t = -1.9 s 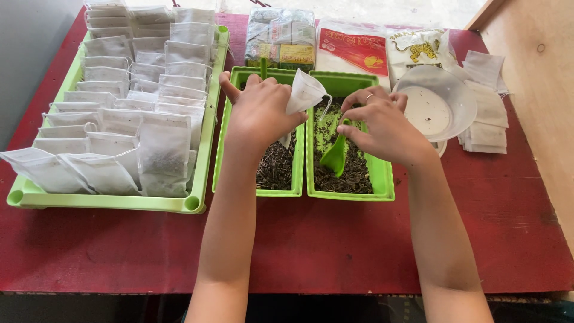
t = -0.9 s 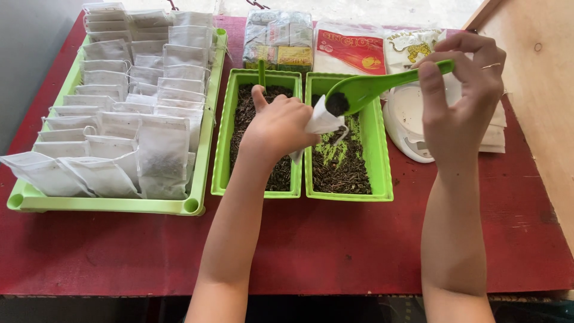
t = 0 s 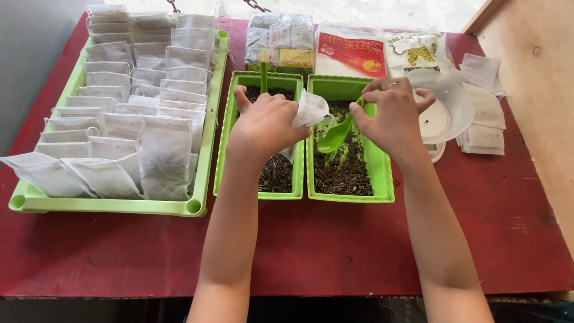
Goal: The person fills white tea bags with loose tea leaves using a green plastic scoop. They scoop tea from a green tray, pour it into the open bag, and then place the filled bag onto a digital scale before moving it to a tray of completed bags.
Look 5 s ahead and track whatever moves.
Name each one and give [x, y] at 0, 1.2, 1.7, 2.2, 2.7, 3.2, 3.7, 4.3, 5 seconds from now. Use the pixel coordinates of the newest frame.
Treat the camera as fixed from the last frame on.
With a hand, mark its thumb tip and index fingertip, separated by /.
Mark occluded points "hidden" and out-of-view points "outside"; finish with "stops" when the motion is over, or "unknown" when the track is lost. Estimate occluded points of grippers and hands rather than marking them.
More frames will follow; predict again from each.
white drawstring tea bag: [308, 111] [338, 102] [350, 87] [353, 82] [354, 68] [354, 58] [357, 78] [351, 110] [349, 121]
green plastic scoop: [341, 131] [348, 153] stops
left hand: [310, 129]/[289, 122] [326, 118]/[318, 101] [324, 85]/[318, 92] [347, 117]/[333, 97] [338, 116]/[335, 103] [327, 106]/[329, 103] [341, 123]/[339, 105] [348, 107]/[348, 102] [348, 102]/[342, 104]
right hand: [356, 107]/[360, 111] [356, 98]/[363, 95] [361, 88]/[374, 70] [355, 91]/[359, 87] [345, 98]/[353, 98] [351, 104]/[353, 96] [344, 115]/[353, 105] [352, 109]/[354, 91] [351, 98]/[364, 101]

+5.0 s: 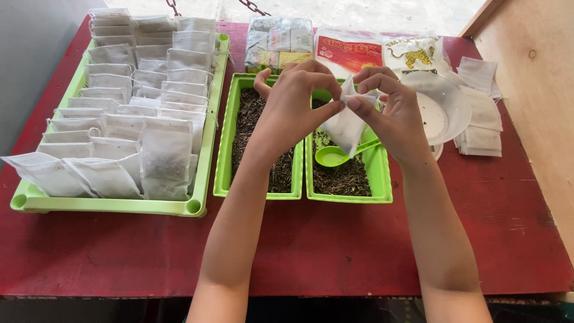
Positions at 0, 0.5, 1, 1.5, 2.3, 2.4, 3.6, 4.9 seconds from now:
white drawstring tea bag: [347, 121] [337, 107] [343, 100] [333, 112] [339, 111] [337, 111] [325, 107] [325, 108]
green plastic scoop: [346, 154] [346, 154] [346, 154] [346, 154] [346, 154] [346, 154] [361, 105] [359, 157]
left hand: [346, 103]/[340, 105] [334, 93]/[329, 93] [339, 99]/[330, 84] [330, 100]/[332, 103] [332, 141]/[331, 126] [325, 137]/[325, 129] [298, 117]/[301, 111] [297, 122]/[299, 114]
right hand: [349, 99]/[361, 101] [349, 102]/[345, 84] [351, 97]/[362, 92] [346, 107]/[344, 90] [363, 107]/[371, 97] [363, 106]/[371, 97] [373, 102]/[381, 97] [360, 136]/[362, 126]

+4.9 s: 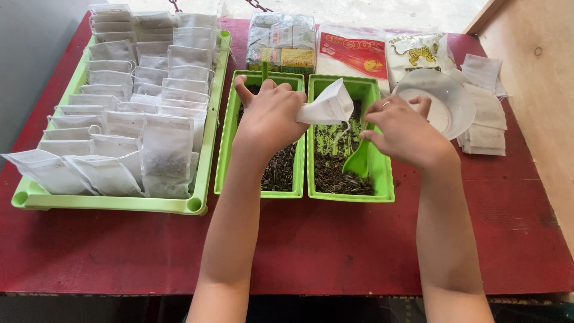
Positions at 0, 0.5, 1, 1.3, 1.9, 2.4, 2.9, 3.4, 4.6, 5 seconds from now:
white drawstring tea bag: [326, 106] [325, 106] [315, 108] [308, 111] [311, 112] [312, 113] [334, 110] [340, 95] [314, 80] [343, 88]
green plastic scoop: [361, 155] [350, 147] [363, 126] [378, 114] [372, 117] [387, 106] [379, 94] [387, 75] [350, 151] [341, 139]
left hand: [298, 119]/[301, 112] [297, 122]/[296, 118] [286, 125]/[284, 125] [274, 127]/[282, 125] [280, 127]/[283, 129] [274, 125]/[284, 125] [322, 131]/[309, 120] [347, 129]/[319, 100] [321, 87]/[303, 87] [350, 100]/[329, 99]
right hand: [362, 134]/[364, 124] [362, 124]/[363, 126] [388, 100]/[387, 104] [406, 86]/[403, 95] [389, 99]/[391, 101] [421, 78]/[421, 85] [402, 80]/[402, 84] [419, 74]/[413, 73] [377, 135]/[382, 141] [344, 105]/[343, 90]

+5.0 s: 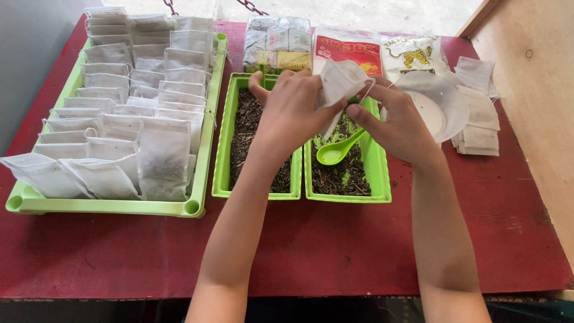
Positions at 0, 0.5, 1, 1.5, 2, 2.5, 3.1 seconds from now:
white drawstring tea bag: [339, 90] [357, 91] [352, 80] [356, 70] [346, 75] [359, 82] [349, 92]
left hand: [345, 102]/[325, 101] [345, 125]/[336, 87] [342, 121]/[332, 107] [337, 112]/[341, 107] [349, 118]/[336, 95] [337, 122]/[331, 115] [343, 90]/[339, 99]
right hand: [340, 107]/[339, 92] [378, 81]/[376, 76] [352, 106]/[356, 89] [352, 101]/[362, 94] [348, 109]/[344, 92] [352, 106]/[354, 89] [350, 109]/[345, 100]

